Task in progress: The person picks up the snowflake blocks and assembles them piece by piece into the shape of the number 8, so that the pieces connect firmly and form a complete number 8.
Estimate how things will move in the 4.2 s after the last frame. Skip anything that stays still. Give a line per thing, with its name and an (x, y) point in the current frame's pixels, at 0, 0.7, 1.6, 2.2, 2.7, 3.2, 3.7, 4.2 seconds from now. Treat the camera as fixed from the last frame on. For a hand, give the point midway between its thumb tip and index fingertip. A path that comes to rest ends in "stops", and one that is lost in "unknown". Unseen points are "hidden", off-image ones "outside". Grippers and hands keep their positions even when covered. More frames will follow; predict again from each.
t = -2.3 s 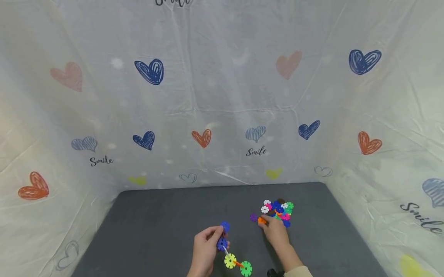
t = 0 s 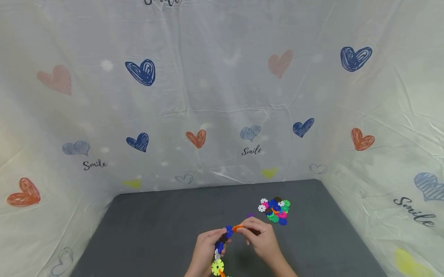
orange snowflake block: (237, 228) (238, 226) (224, 218) (224, 219) (226, 221) (230, 226) (232, 223) (233, 223)
purple snowflake block: (250, 216) (250, 216) (250, 216) (243, 216) (235, 220) (237, 224) (237, 219) (239, 219)
left hand: (227, 231) (229, 229) (215, 223) (216, 221) (221, 222) (224, 223) stops
right hand: (237, 231) (237, 230) (249, 217) (240, 217) (234, 217) (233, 221) (234, 216) (239, 216)

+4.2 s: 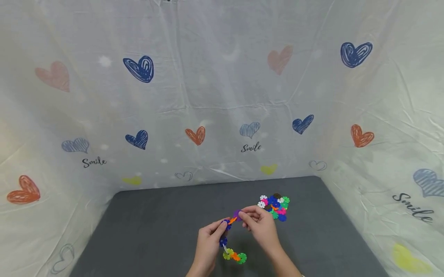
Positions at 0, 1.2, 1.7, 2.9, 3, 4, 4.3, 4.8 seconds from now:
multicolored snowflake block chain: (224, 242) (219, 252) (214, 254) (216, 254) (216, 255) (213, 260) stops
orange snowflake block: (232, 220) (216, 226) (215, 226) (220, 226) (221, 226) (222, 233) stops
purple snowflake block: (238, 215) (219, 219) (219, 219) (225, 220) (226, 221) (227, 228) (229, 228) (227, 224)
blue snowflake block: (282, 218) (283, 217) (280, 220) (234, 220) (234, 220) (236, 229) stops
left hand: (226, 220) (215, 220) (215, 220) (220, 219) (220, 220) (222, 228) stops
right hand: (238, 213) (283, 218) (279, 223) (233, 223) (233, 224) (234, 231) stops

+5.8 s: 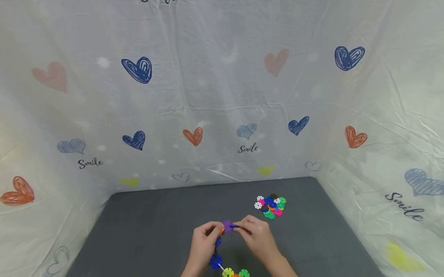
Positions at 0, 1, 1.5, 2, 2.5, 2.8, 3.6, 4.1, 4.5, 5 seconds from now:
multicolored snowflake block chain: (216, 262) (228, 269) (233, 258) (230, 256) (227, 256) (223, 256) (217, 254) (217, 249) (220, 248) (222, 254)
orange snowflake block: (223, 232) (226, 242) (220, 235) (216, 234) (213, 234) (212, 235) hidden hidden hidden hidden
purple snowflake block: (228, 226) (229, 234) (222, 228) (219, 226) (215, 226) (214, 227) (218, 229) hidden hidden hidden
blue snowflake block: (234, 226) (235, 229) (224, 220) (221, 219) (218, 218) (217, 219) (223, 222) (226, 222) (228, 221) (230, 226)
teal green snowflake block: (268, 214) (268, 214) (268, 215) (268, 216) (267, 217) (253, 214) (232, 217) (234, 218) (237, 218) (237, 223)
left hand: (223, 226) (228, 227) (220, 220) (216, 219) (213, 218) (212, 218) (218, 219) (220, 219) (224, 219) (225, 223)
right hand: (231, 228) (236, 229) (262, 212) (269, 219) (266, 223) (251, 217) (230, 216) (233, 217) (237, 216) (234, 221)

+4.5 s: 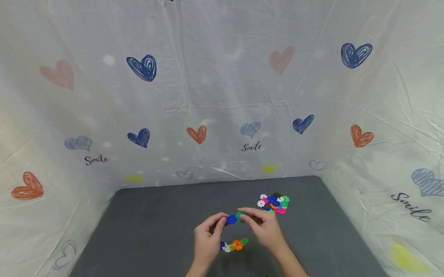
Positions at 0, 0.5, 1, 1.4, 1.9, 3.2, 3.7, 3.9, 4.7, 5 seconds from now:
multicolored snowflake block chain: (223, 245) (225, 251) (226, 251) (226, 258) (230, 263) (233, 267) (228, 267) stops
orange snowflake block: hidden hidden hidden hidden (228, 238) (223, 248) (218, 246) stops
purple snowflake block: hidden hidden hidden hidden (231, 231) (225, 238) (219, 236) stops
teal green snowflake block: (240, 216) (240, 221) (238, 219) (239, 220) (242, 220) (232, 223) (227, 221) (227, 220) (228, 220) (230, 220)
blue snowflake block: hidden hidden hidden hidden hidden hidden (267, 209) (266, 214) (275, 215) (255, 215)
right hand: (240, 214) (237, 219) (236, 217) (236, 218) (241, 219) (253, 214) (267, 213) (267, 217) (272, 219) (252, 217)

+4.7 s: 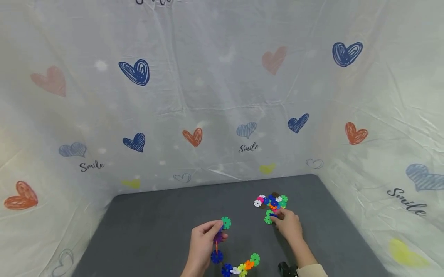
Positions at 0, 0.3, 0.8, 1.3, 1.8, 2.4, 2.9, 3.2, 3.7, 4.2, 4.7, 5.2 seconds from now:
multicolored snowflake block chain: (227, 269) (226, 270) (225, 270) (226, 269) (227, 271) (233, 271) (243, 267) (241, 264) (238, 264) (235, 266) (234, 264) (227, 257)
orange snowflake block: (216, 247) (217, 247) (216, 247) (218, 248) (224, 255) (231, 263) (225, 254) (223, 252) (222, 252) (220, 253) (219, 251) hidden
purple snowflake block: (218, 237) (219, 237) (220, 236) (222, 237) (222, 240) (228, 252) (221, 244) (219, 242) (220, 242) (219, 242) (218, 241) hidden
teal green snowflake block: (226, 222) (228, 222) (228, 222) (230, 223) (232, 226) (236, 234) (224, 226) (220, 225) (221, 227) (221, 227) (222, 226) (221, 222)
blue snowflake block: (273, 215) (253, 216) (237, 222) (239, 224) (239, 226) (241, 232) (230, 222) (226, 221) (227, 222) (227, 222) (229, 223) (228, 219)
light green snowflake block: (268, 220) (268, 220) (268, 220) (268, 220) (268, 220) (268, 220) (268, 220) (268, 220) (270, 221) (269, 221) (270, 215) (246, 220)
left hand: (222, 222) (224, 220) (225, 220) (226, 221) (228, 224) (235, 235) (224, 228) (220, 227) (220, 227) (220, 227) (220, 225) (219, 221)
right hand: (271, 219) (250, 218) (236, 224) (238, 226) (238, 228) (240, 233) (261, 211) (271, 216) (268, 216) (270, 217) (268, 215) (242, 217)

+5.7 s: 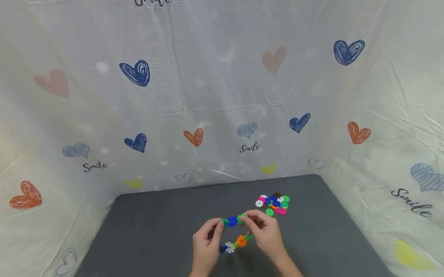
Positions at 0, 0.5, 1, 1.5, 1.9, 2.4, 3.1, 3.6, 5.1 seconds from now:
multicolored snowflake block chain: (224, 249) (229, 255) (230, 259) (241, 261) (243, 268) (239, 271) (236, 265) (231, 266) (229, 276)
orange snowflake block: hidden hidden hidden (231, 252) (238, 263) (230, 265) (226, 260) (222, 260) (223, 269)
purple snowflake block: hidden hidden hidden (230, 243) (231, 256) (223, 258) (219, 254) (215, 253) (217, 260)
teal green snowflake block: (225, 222) (226, 222) (227, 224) (231, 225) (231, 243) (222, 240) (214, 237) (212, 236) (216, 240)
blue snowflake block: (232, 221) (234, 220) (235, 222) (237, 223) (234, 232) (225, 231) (215, 228) (214, 228) (220, 232)
light green snowflake block: (242, 219) (242, 218) (241, 219) (241, 217) (235, 225) (225, 224) (215, 219) (215, 220) (221, 223)
pink snowflake block: (282, 211) (282, 211) (282, 211) (282, 211) (282, 211) (283, 211) (283, 210) (277, 208) (233, 221)
left hand: (223, 223) (223, 223) (225, 224) (230, 225) (234, 225) (224, 223) (215, 220) (214, 219) (224, 225)
right hand: (241, 218) (242, 215) (241, 217) (242, 213) (238, 218) (266, 209) (284, 211) (274, 211) (234, 224)

